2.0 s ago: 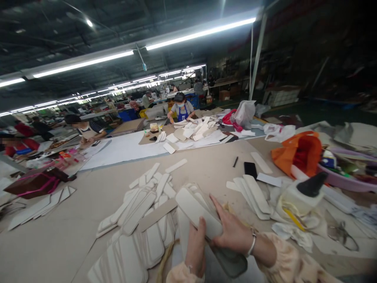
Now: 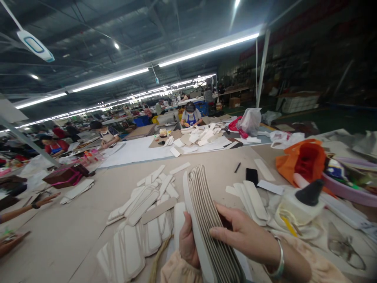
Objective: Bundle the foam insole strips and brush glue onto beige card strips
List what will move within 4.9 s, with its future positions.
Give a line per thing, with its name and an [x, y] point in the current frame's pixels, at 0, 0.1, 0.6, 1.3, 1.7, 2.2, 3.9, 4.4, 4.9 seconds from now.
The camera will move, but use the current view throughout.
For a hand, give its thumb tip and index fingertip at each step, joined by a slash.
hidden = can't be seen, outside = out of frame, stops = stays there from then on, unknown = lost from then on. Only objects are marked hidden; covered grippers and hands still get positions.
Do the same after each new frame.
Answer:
bunch of white foam insole strips: [207, 224] [207, 224] [209, 226] [206, 230] [211, 227] [224, 227] [183, 229] [181, 234] [178, 233]
stack of white foam insole strips: [179, 222] [179, 222] [179, 222] [179, 222] [179, 222] [179, 222] [179, 222] [177, 259] [181, 263]
left hand: [187, 211]/[212, 210] [187, 211]/[212, 210] [187, 211]/[214, 211] [185, 216]/[207, 217] [207, 217]/[204, 204] [222, 236]/[219, 235] [184, 221]/[181, 216] [169, 225]/[172, 223] [171, 230]/[173, 226]
right hand: [212, 232]/[206, 224] [212, 232]/[207, 224] [218, 228]/[213, 190] [215, 230]/[201, 216] [210, 226]/[218, 192] [236, 246]/[225, 223] [182, 229]/[182, 218] [186, 216]/[186, 213] unknown

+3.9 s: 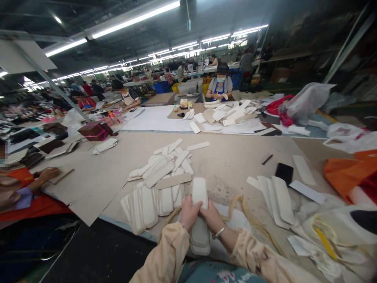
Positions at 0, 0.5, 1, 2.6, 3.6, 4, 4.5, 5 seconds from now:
stack of white foam insole strips: [200, 240] [192, 235] [194, 238] [191, 232] hidden hidden hidden hidden
bunch of white foam insole strips: [144, 207] [144, 207] [144, 207] hidden [197, 202] [232, 212] [230, 211] [246, 221]
left hand: [201, 203]/[197, 197] [185, 201]/[187, 199] [186, 207]/[187, 202] unknown
right hand: [199, 210]/[199, 198] [204, 198]/[202, 194] unknown

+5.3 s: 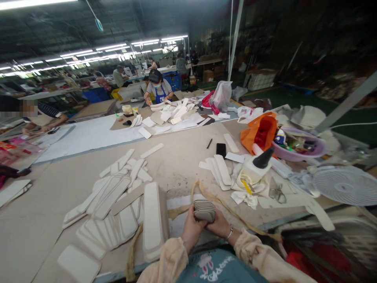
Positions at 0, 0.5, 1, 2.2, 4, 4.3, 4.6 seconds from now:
bunch of white foam insole strips: [204, 210] [204, 212] [196, 212] [173, 216] stops
bunch of white foam insole strips: [122, 225] [122, 225] [122, 225] [122, 225] hidden [91, 242] [158, 208]
left hand: [207, 221]/[201, 205] [196, 202]/[196, 197] [183, 199]/[189, 194] [131, 218]/[129, 217] unknown
right hand: [205, 223]/[201, 207] [199, 209]/[199, 199] [187, 207]/[189, 189] [174, 213]/[180, 202] [183, 201]/[191, 191] [163, 197]/[166, 186] [152, 202]/[161, 180]

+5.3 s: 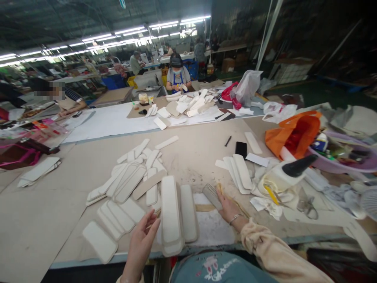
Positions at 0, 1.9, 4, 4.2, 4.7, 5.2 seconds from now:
bunch of white foam insole strips: [213, 197] [186, 210] [186, 210] [186, 210] [186, 210] hidden
bunch of white foam insole strips: [112, 226] [113, 226] hidden [120, 221] [116, 224] [203, 188]
left hand: [159, 218]/[154, 211] [102, 240]/[100, 244] unknown
right hand: [223, 209]/[218, 189] [202, 203]/[209, 195] [208, 205]/[214, 199] [206, 204]/[212, 198] [197, 198]/[199, 188] [204, 201]/[200, 189]

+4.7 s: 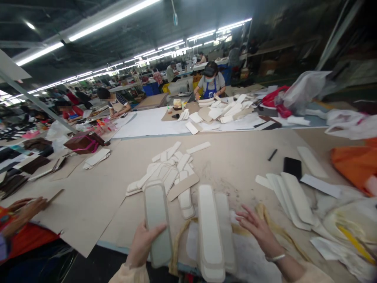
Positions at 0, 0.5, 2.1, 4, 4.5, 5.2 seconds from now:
bunch of white foam insole strips: [157, 224] [260, 212] [230, 233] [224, 219] stops
bunch of white foam insole strips: [163, 175] [163, 175] [163, 175] [162, 178] [166, 176] [155, 187]
left hand: [165, 223]/[163, 220] [261, 239]/[246, 216] [207, 228]/[198, 214] [161, 186]/[158, 182] [164, 185]/[159, 177] [161, 187]/[158, 183]
right hand: [243, 219]/[242, 206] [267, 230]/[257, 212] [233, 217]/[226, 212] unknown

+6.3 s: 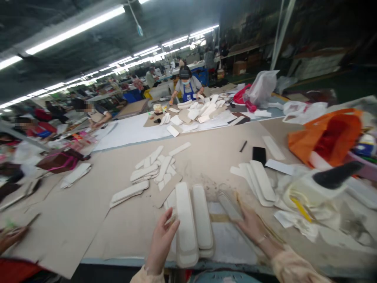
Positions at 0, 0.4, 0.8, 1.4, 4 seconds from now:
bunch of white foam insole strips: [233, 214] [246, 215] [218, 218] [206, 218] [207, 224]
small bunch of foam insole strips: [171, 201] [171, 201] [171, 201] [171, 201] [152, 199]
left hand: [176, 219]/[170, 209] [171, 219]/[168, 212] [176, 217]/[172, 209] [174, 216]/[172, 210] [154, 194]/[153, 194]
right hand: [235, 217]/[235, 206] [244, 224]/[247, 217] [214, 210]/[215, 202] [202, 204]/[206, 200] [229, 214]/[233, 206]

